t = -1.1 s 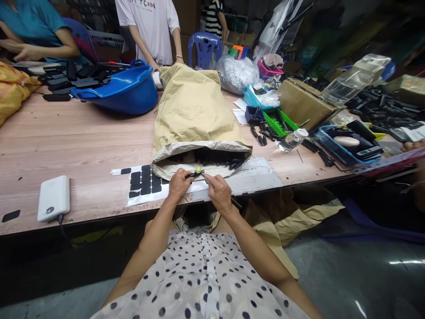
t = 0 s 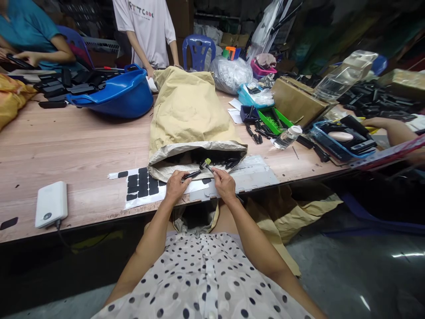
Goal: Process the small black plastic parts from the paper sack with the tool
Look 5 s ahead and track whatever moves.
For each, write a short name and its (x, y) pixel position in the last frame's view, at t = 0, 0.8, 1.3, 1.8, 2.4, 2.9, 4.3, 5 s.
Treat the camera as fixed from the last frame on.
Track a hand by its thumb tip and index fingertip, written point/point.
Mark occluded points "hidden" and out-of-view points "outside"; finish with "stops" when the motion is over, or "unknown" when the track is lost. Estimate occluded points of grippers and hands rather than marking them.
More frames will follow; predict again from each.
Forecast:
small black plastic part: hidden hidden hidden hidden (201, 163) (191, 173) (192, 173) (204, 216)
left hand: (189, 178)/(190, 174) (185, 179)/(189, 177) (188, 181)/(190, 179) (194, 219)/(196, 219) (202, 164)/(201, 161) (189, 177)/(190, 174) (191, 176)/(191, 174) (201, 218)/(203, 216)

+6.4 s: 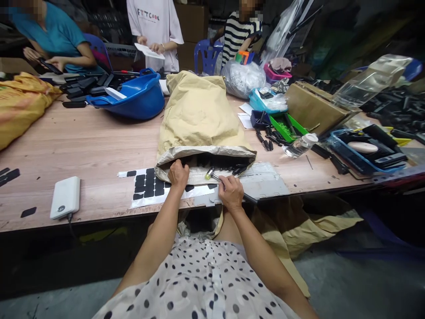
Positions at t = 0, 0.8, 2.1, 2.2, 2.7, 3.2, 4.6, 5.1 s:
small hammer with yellow tip: (215, 178) (210, 176) (215, 176) (214, 176) (214, 176) (214, 177) (203, 176) (206, 177)
small black plastic part: hidden (195, 174) (198, 172) (197, 172) (204, 219) hidden hidden hidden
left hand: (185, 165)/(184, 165) (194, 178)/(195, 174) (191, 173)/(194, 177) (191, 173)/(193, 178) (200, 222)/(204, 222) (190, 169)/(189, 168) (194, 180)/(195, 177) (194, 180)/(195, 176)
right hand: (222, 182)/(217, 177) (215, 180)/(208, 175) (220, 180)/(215, 175) (220, 180)/(215, 175) (219, 180)/(215, 175) (219, 181)/(215, 176) (207, 182)/(200, 175) (211, 181)/(203, 175)

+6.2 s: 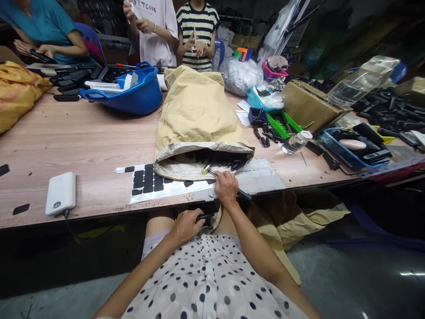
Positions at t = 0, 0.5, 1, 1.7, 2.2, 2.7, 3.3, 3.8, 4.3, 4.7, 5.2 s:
small hammer with yellow tip: (212, 173) (212, 173) (211, 173) (213, 172) (201, 176) (208, 173) stops
small black plastic part: hidden hidden hidden (195, 172) (194, 173) (194, 173) (194, 171) (205, 212) hidden hidden hidden
left hand: (201, 219)/(204, 216) (203, 209)/(203, 214) (177, 158)/(176, 158) (192, 176)/(193, 173) (193, 176)/(194, 174) (193, 177)/(194, 174) (192, 174)/(193, 174) (201, 214)/(202, 211) (197, 185)/(196, 187) (171, 160)/(171, 159) (174, 171)/(175, 169)
right hand: (218, 177)/(213, 172) (217, 177)/(213, 172) (216, 178)/(212, 173) (218, 176)/(212, 170) (208, 179)/(200, 173) (213, 176)/(206, 171) (218, 177)/(214, 172) stops

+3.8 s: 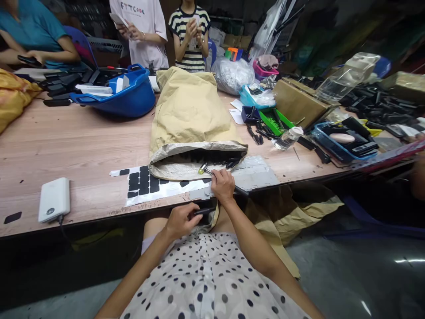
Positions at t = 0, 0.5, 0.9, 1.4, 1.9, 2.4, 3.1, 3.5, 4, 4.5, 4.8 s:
small hammer with yellow tip: (209, 172) (208, 172) (207, 173) (208, 174) (210, 172) (198, 173) (200, 174) (201, 172) (206, 170) stops
small black plastic part: hidden hidden hidden (171, 168) (192, 172) (190, 173) (190, 173) (190, 173) (192, 173) (190, 173) (190, 203)
left hand: (198, 213)/(199, 211) (194, 185)/(193, 187) (167, 162)/(167, 161) (170, 172)/(171, 170) (189, 177)/(190, 173) (189, 177)/(190, 174) (190, 177)/(190, 173) (190, 177)/(191, 173) (190, 177)/(191, 173) (189, 177)/(189, 174) (190, 204)/(190, 202)
right hand: (213, 176)/(210, 171) (213, 176)/(209, 171) (212, 177)/(208, 172) (212, 176)/(209, 172) (214, 175)/(210, 170) (203, 177)/(197, 171) (204, 177)/(198, 172) (205, 176)/(198, 172) (211, 174)/(205, 168) stops

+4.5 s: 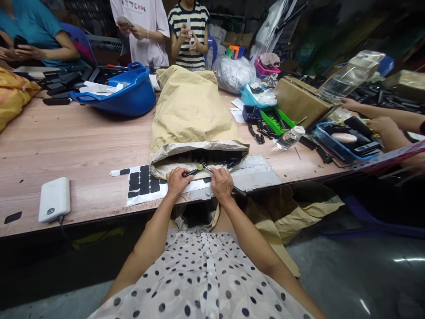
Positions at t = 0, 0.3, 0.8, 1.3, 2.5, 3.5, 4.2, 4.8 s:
small black plastic part: (191, 173) (191, 202) hidden hidden hidden hidden hidden hidden
left hand: (190, 176)/(190, 174) (190, 204)/(191, 202) (198, 194)/(200, 191) (177, 162)/(174, 161) (186, 177)/(187, 173) (189, 178)/(189, 174) (188, 177)/(189, 175) (183, 176)/(185, 178)
right hand: (213, 174)/(208, 169) (212, 175)/(208, 170) (210, 174)/(207, 170) (210, 175)/(207, 171) (212, 174)/(208, 170) (206, 177)/(199, 172) (214, 173)/(210, 170) (212, 174)/(209, 171)

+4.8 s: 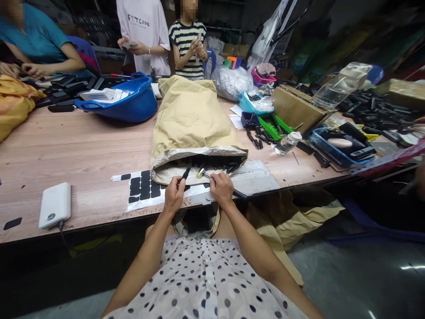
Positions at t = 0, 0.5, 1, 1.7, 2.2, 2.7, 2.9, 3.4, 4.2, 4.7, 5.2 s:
left hand: (184, 180)/(185, 182) (195, 227)/(198, 222) (182, 167)/(177, 164) (187, 180)/(186, 178) (190, 182)/(189, 180) (190, 181)/(190, 179) (189, 181)/(190, 180) (189, 178)/(189, 180) (201, 226)/(201, 228) (182, 160)/(180, 162) (181, 183)/(181, 182)
right hand: (212, 178)/(209, 175) (212, 178)/(209, 175) (212, 178)/(208, 176) (212, 178)/(209, 175) (203, 181)/(197, 177) (206, 180)/(199, 176) (209, 179)/(202, 174) (213, 178)/(209, 174) stops

